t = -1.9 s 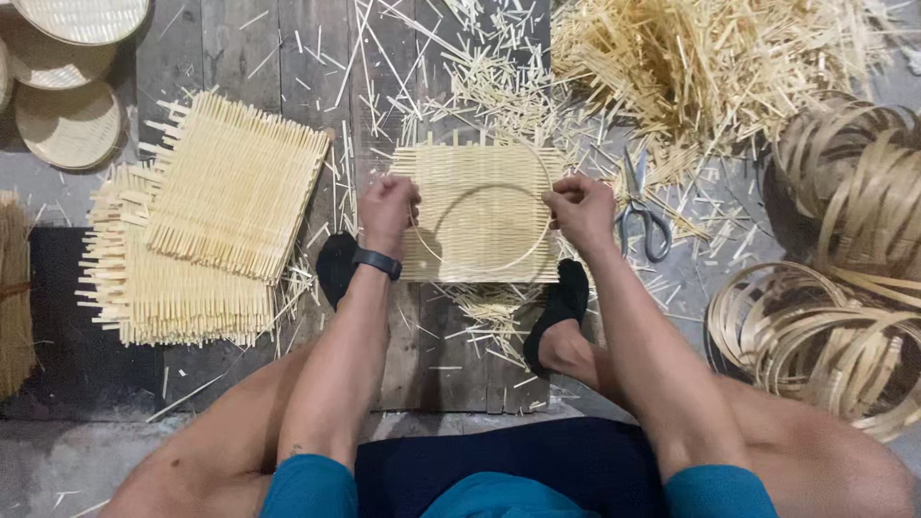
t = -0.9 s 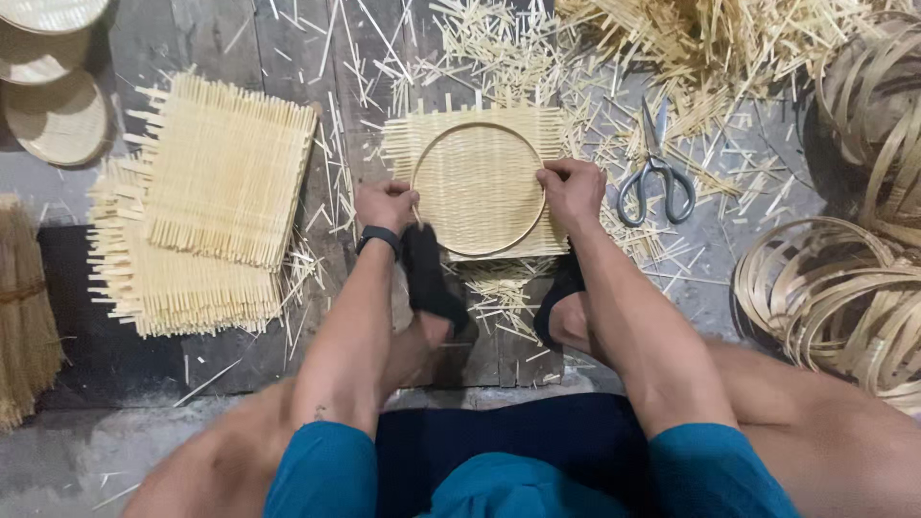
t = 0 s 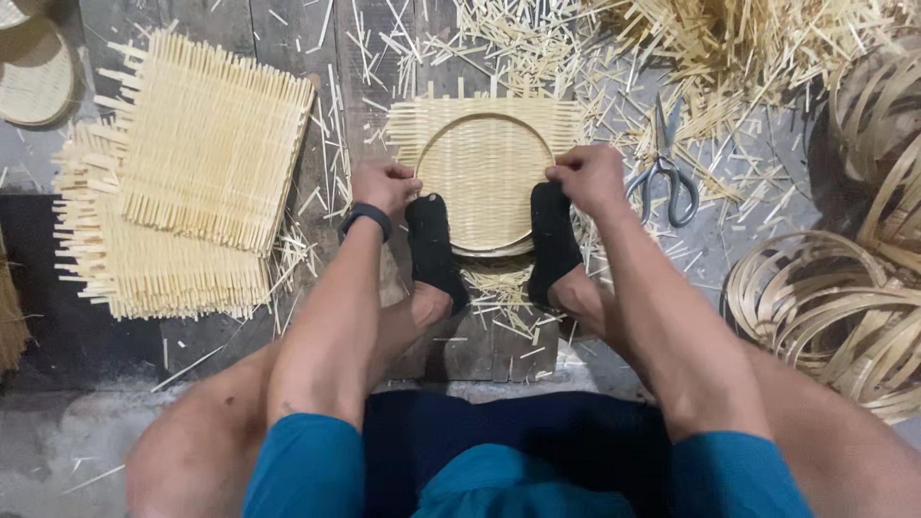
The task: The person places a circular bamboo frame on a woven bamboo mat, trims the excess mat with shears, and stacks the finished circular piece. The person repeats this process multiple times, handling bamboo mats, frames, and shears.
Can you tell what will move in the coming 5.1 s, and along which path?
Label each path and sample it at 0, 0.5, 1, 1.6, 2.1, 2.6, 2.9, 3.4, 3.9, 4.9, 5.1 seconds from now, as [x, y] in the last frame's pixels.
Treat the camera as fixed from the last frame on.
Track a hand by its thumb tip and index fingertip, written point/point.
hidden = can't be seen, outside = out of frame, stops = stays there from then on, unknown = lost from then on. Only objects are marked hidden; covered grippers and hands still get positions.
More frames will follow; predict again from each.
round wooden mold with handle: hidden hidden hidden hidden hidden hidden hidden hidden [477, 161] [500, 173] [503, 175]
metal shears: [663, 165] [663, 165] [663, 165] [663, 165] [663, 165] [663, 165] [663, 165] [663, 165] [649, 159] [562, 180] [581, 180]
left hand: [418, 180]/[410, 171] [479, 110]/[478, 103] [477, 111]/[478, 102] [482, 103]/[474, 116] [475, 115]/[461, 137] [428, 121]/[415, 118] [421, 150]/[423, 177] [489, 145]/[471, 108] [455, 224]/[471, 194] [520, 199]/[477, 136] [519, 208]/[480, 136]
right hand: [545, 172]/[554, 154] [472, 230]/[461, 184] [454, 248]/[455, 191] [507, 106]/[503, 106] [517, 112]/[516, 135] [447, 100]/[458, 116] [429, 118]/[455, 119] [703, 124]/[719, 109] [626, 206]/[658, 188] [566, 199]/[591, 185] [588, 197]/[605, 187]

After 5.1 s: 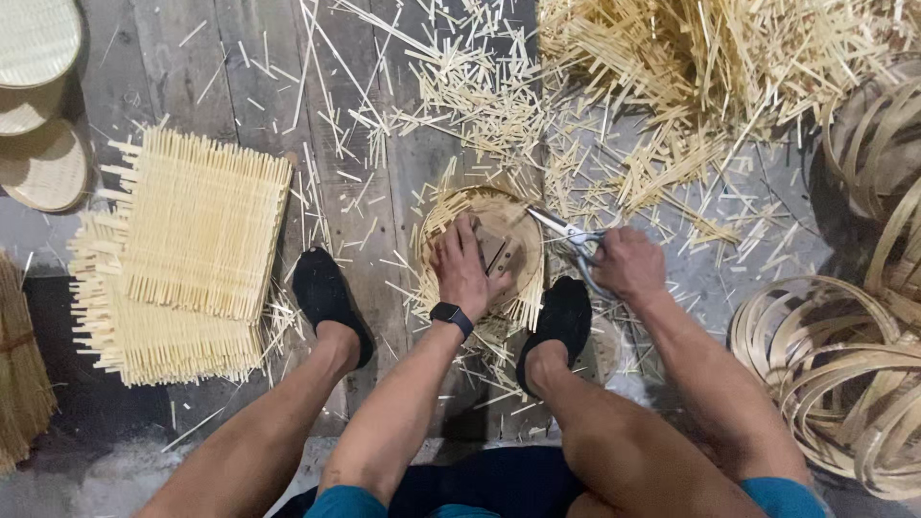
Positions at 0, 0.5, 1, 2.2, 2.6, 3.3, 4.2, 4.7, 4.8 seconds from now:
metal shears: [578, 239] [579, 226] [565, 221] [557, 221] [570, 219] [538, 207] [547, 212] [544, 217] [554, 220]
left hand: [509, 276]/[460, 213] [498, 292]/[487, 213] [521, 273]/[477, 211] [514, 273]/[475, 223] [503, 287]/[491, 231] [484, 303]/[499, 246] [493, 294]/[491, 220] [472, 299]/[502, 236] [481, 296]/[495, 234]
right hand: [585, 257]/[606, 245] [591, 239]/[611, 222] [581, 240]/[606, 220] [581, 242]/[598, 223] [582, 228]/[604, 227] [563, 229]/[584, 211] [570, 236]/[595, 216] [575, 231]/[588, 213] [581, 231]/[593, 218]

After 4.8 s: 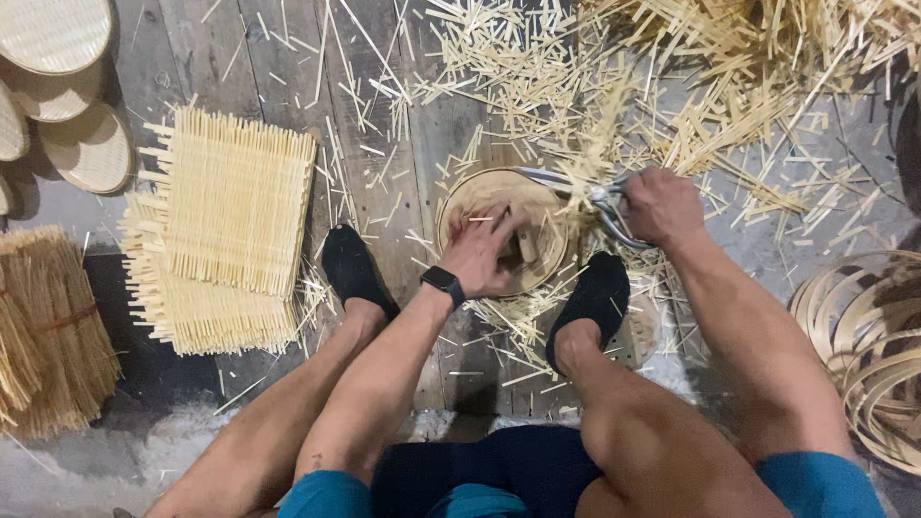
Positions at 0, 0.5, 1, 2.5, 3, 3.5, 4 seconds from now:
circular bamboo hoop: [505, 232] [508, 234] [511, 239] [509, 255] [513, 226] [512, 222] [539, 198]
woven bamboo mat: [505, 232] [508, 234] [511, 239] [509, 255] [513, 226] [512, 222] [539, 198]
round wooden mold with handle: [507, 233] [511, 238] [512, 242] [510, 260] [517, 229] [519, 222] [557, 234]
metal shears: [589, 191] [591, 197] [703, 171] [715, 165] stops
left hand: [509, 274]/[523, 208] [532, 283]/[537, 218] [530, 231]/[527, 187] [463, 225]/[455, 220] [479, 261]/[486, 263] [475, 253]/[480, 258] [524, 218]/[517, 181]
right hand: [620, 202]/[635, 187] [625, 204]/[639, 194] [683, 195]/[740, 184] [562, 252]/[577, 254] [567, 249]/[569, 261] [569, 242]/[570, 250] [548, 225]/[542, 201]

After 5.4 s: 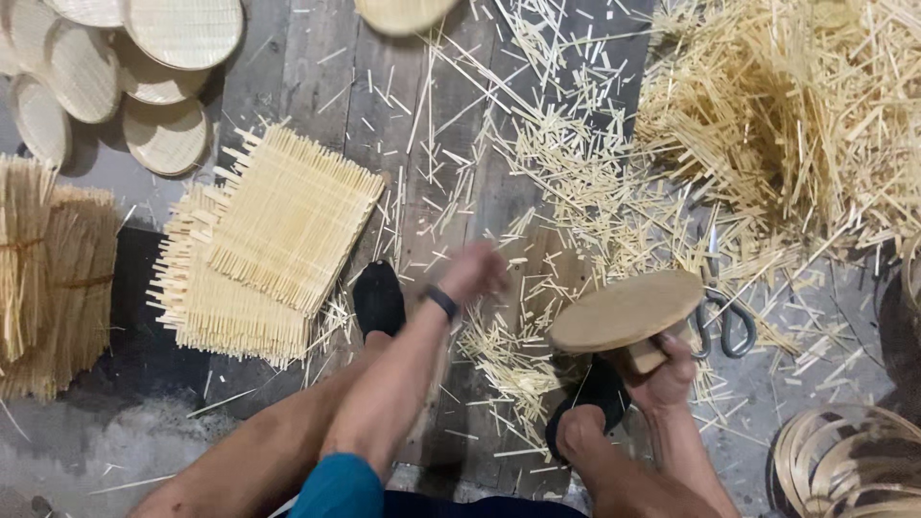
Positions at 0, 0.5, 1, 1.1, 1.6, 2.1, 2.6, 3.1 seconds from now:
round wooden mold with handle: [627, 314] [528, 272] [526, 268] [526, 268] hidden hidden hidden hidden
woven bamboo mat: [294, 217] [294, 217] [288, 204] [288, 203] [521, 268] [532, 265] [524, 258] [524, 256]
left hand: [485, 245]/[498, 258] [472, 257]/[470, 252] [333, 248]/[316, 242] [315, 229]/[312, 220] [486, 337]/[515, 321] [468, 270]/[460, 263] [457, 268]/[444, 247] [421, 229]/[397, 212]
right hand: [664, 336]/[644, 301] [573, 301]/[564, 297] [592, 317]/[579, 319] [596, 315]/[581, 316] [597, 288]/[585, 286] [595, 301]/[597, 289] [920, 471]/outside outside

